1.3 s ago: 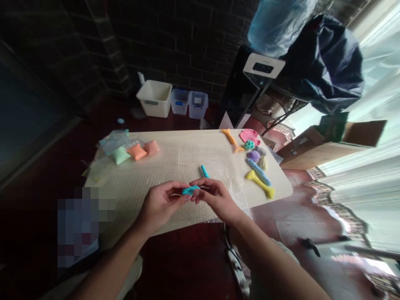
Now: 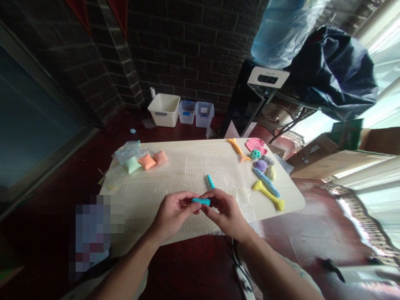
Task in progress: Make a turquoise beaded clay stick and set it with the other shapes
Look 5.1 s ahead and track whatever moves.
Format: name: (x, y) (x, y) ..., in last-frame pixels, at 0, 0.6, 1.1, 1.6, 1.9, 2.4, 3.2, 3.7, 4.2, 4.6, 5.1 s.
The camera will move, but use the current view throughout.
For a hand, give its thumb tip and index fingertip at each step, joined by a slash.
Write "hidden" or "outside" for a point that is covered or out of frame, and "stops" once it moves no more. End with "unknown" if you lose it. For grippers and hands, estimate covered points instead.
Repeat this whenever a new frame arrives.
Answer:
turquoise clay lump: (201, 201) (204, 204) (204, 204) (206, 206) (204, 206) (207, 205) (207, 203) (211, 208) (210, 205) stops
left hand: (202, 204)/(202, 198) (203, 203)/(203, 201) (203, 200)/(203, 202) (205, 205)/(204, 204) (204, 200)/(202, 204) (205, 206)/(204, 202) (204, 205)/(201, 205) (204, 205)/(203, 206) (203, 203)/(200, 205) (202, 205)/(196, 206) (202, 204)/(198, 203)
right hand: (202, 207)/(201, 199) (201, 210)/(199, 205) (202, 209)/(199, 203) (201, 212)/(201, 206) (200, 213)/(198, 204) (204, 211)/(204, 205) (202, 211)/(201, 203) (202, 211)/(201, 210) (201, 210)/(201, 207) (199, 211)/(196, 204) (200, 211)/(199, 203)

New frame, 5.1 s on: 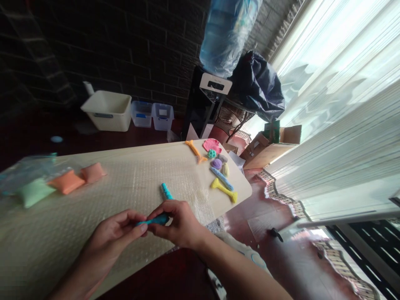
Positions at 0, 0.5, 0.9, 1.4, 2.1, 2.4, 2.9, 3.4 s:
turquoise clay lump: (158, 220) (160, 223) (161, 225) (170, 214) (161, 205) (162, 207) (164, 205) hidden
right hand: (148, 231)/(147, 221) (150, 232)/(150, 229) (149, 237)/(152, 231) (159, 215)/(159, 214) (151, 215)/(154, 200) (153, 212)/(155, 207) (165, 195)/(157, 199) (182, 189)/(188, 201)

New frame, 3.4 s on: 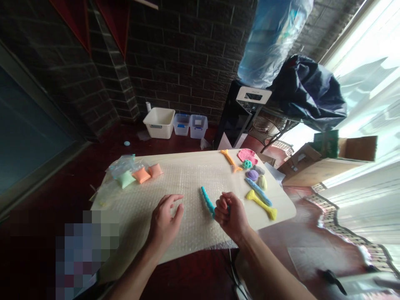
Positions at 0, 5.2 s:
left hand: (181, 203)/(183, 198) (193, 211)/(197, 197)
right hand: (222, 195)/(227, 207) (173, 268)/(169, 212)

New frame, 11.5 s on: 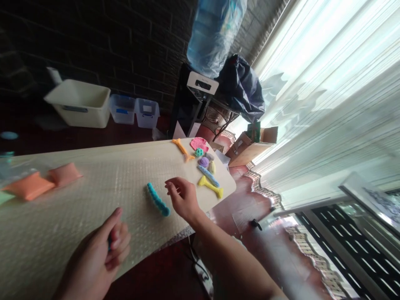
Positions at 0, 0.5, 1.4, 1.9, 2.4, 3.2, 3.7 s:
turquoise beaded clay stick: (158, 200) (158, 200) (159, 183) (150, 186) (150, 188) (152, 189) (160, 190)
turquoise clay lump: (125, 231) (127, 222) (141, 219) (142, 218) (144, 217) (147, 217) (162, 207)
left hand: (126, 208)/(112, 240) (134, 218)/(136, 210) (150, 222)/(144, 211) (150, 221)/(148, 211) (152, 222)/(149, 211) (152, 223)/(152, 210) (111, 224)/(106, 218)
right hand: (168, 183)/(164, 187) (172, 186)/(173, 190) (156, 194)/(162, 193) (149, 205)/(153, 195) (151, 205)/(152, 197) (152, 206)/(153, 195) (160, 206)/(161, 199)

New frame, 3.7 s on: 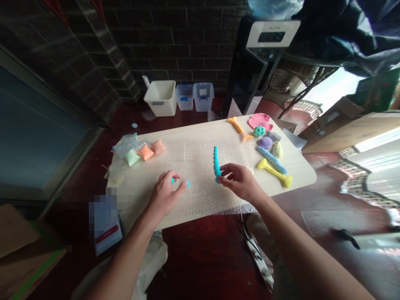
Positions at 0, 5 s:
left hand: (183, 183)/(180, 179) (185, 175)/(204, 172)
right hand: (217, 179)/(218, 173) (145, 235)/(153, 189)

